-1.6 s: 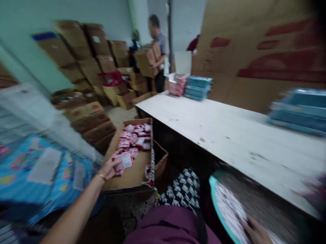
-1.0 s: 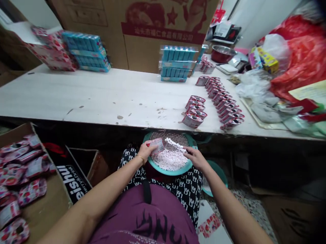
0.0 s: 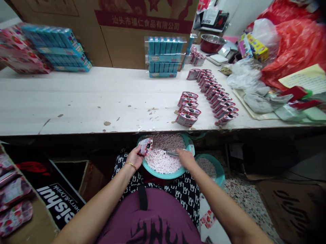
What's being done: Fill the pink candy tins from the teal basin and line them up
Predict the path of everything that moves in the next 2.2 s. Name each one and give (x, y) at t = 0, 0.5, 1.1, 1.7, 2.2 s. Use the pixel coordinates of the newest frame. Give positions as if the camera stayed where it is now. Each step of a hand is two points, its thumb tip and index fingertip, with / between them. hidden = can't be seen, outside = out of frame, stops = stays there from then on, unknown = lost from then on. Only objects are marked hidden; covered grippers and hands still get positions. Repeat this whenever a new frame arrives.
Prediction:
metal candy scoop: (171, 153) (167, 148) (166, 149) (170, 139) (172, 126)
pink candy pouch: (145, 146) (146, 145) (148, 147) (151, 146) (179, 120)
left hand: (142, 146)/(143, 143) (142, 146)/(144, 144) (146, 147)/(147, 144) (147, 147)/(149, 144) (175, 136)/(167, 127)
right hand: (178, 156)/(175, 153) (175, 154)/(172, 148) (175, 154)/(170, 148) (172, 148)/(173, 149) (183, 129)/(178, 118)

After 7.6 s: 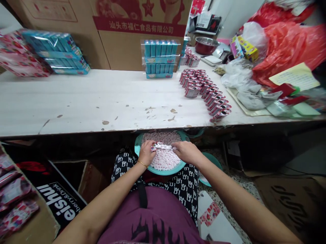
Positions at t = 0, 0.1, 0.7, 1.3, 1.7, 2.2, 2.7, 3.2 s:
metal candy scoop: (165, 146) (163, 146) (162, 151) (161, 145) (165, 144) (167, 148) (166, 145) (164, 137)
pink candy pouch: (152, 147) (153, 148) (139, 143) (150, 148) (149, 146) (143, 146) (151, 147) (147, 143)
left hand: (154, 151)/(156, 143) (155, 151)/(157, 143) (142, 147)/(137, 140) (151, 152)/(153, 143) (151, 150)/(149, 142) (144, 150)/(143, 143) (148, 152)/(151, 144) (149, 148)/(146, 140)
right hand: (175, 150)/(171, 147) (172, 149)/(170, 148) (164, 155)/(161, 151) (172, 148)/(169, 147) (178, 148)/(174, 146) (175, 154)/(172, 150) (177, 149)/(173, 145) (171, 144)/(170, 140)

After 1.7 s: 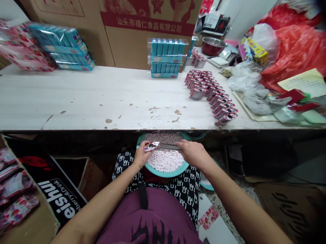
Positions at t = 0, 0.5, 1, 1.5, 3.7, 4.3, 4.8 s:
metal candy scoop: (169, 146) (169, 150) (169, 147) (168, 138) (160, 151) (169, 149) (165, 148)
pink candy pouch: (151, 146) (145, 146) (153, 147) (149, 144) (203, 98) stops
pink candy pouch: hidden hidden hidden hidden (39, 191) (151, 148) (153, 147)
left hand: (153, 151)/(152, 143) (146, 151)/(146, 143) (150, 153)/(153, 145) (152, 149)/(149, 141) (39, 183)/(69, 167) (146, 145)/(150, 143) (148, 145)/(151, 143)
right hand: (181, 150)/(178, 149) (178, 156)/(174, 152) (181, 151)/(177, 147) (174, 146)/(174, 142) (166, 156)/(164, 152) (180, 157)/(175, 151) (172, 150)/(170, 151)

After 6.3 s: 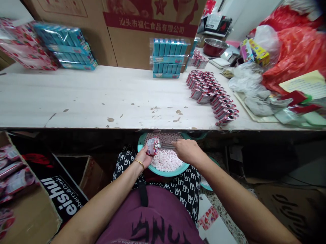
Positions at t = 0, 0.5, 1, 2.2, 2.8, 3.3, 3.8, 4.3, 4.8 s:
metal candy scoop: (168, 146) (172, 158) (171, 154) hidden (175, 155) (175, 155) (184, 152) (163, 148) (171, 145)
pink candy pouch: (152, 146) (148, 145) (149, 148) (162, 148) (206, 105) stops
pink candy pouch: hidden hidden hidden hidden hidden outside outside (136, 153) (152, 145)
left hand: (148, 145)/(150, 142) (146, 147)/(149, 145) (144, 147)/(147, 144) (158, 138)/(163, 138) unknown
right hand: (175, 148)/(173, 146) (179, 160)/(177, 159) (180, 158)/(175, 154) (166, 147)/(158, 135) (199, 115)/(195, 109) unknown

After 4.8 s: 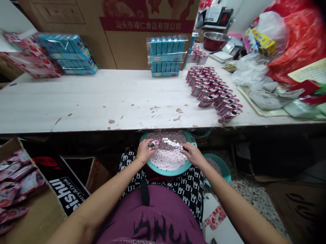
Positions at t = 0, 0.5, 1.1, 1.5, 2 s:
metal candy scoop: (173, 144) (165, 147) (165, 150) (168, 145) (165, 148)
pink candy pouch: (153, 144) (158, 146) (144, 142) (152, 145) (155, 147)
left hand: (156, 149)/(154, 141) (158, 150)/(161, 146) (146, 146)/(144, 139) (152, 148)/(153, 142) (154, 151)/(156, 145)
right hand: (181, 150)/(178, 146) (176, 149)/(175, 152) (165, 154)/(163, 150) (176, 152)/(174, 147) (173, 151)/(173, 149)

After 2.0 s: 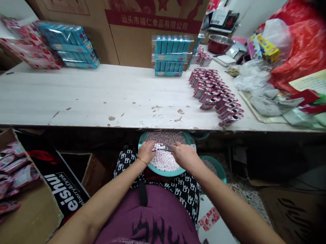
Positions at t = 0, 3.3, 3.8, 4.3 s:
pink candy pouch: (154, 147) hidden hidden (209, 111)
left hand: (153, 150)/(156, 144) (21, 186)/(18, 183) (54, 242)/(54, 214) unknown

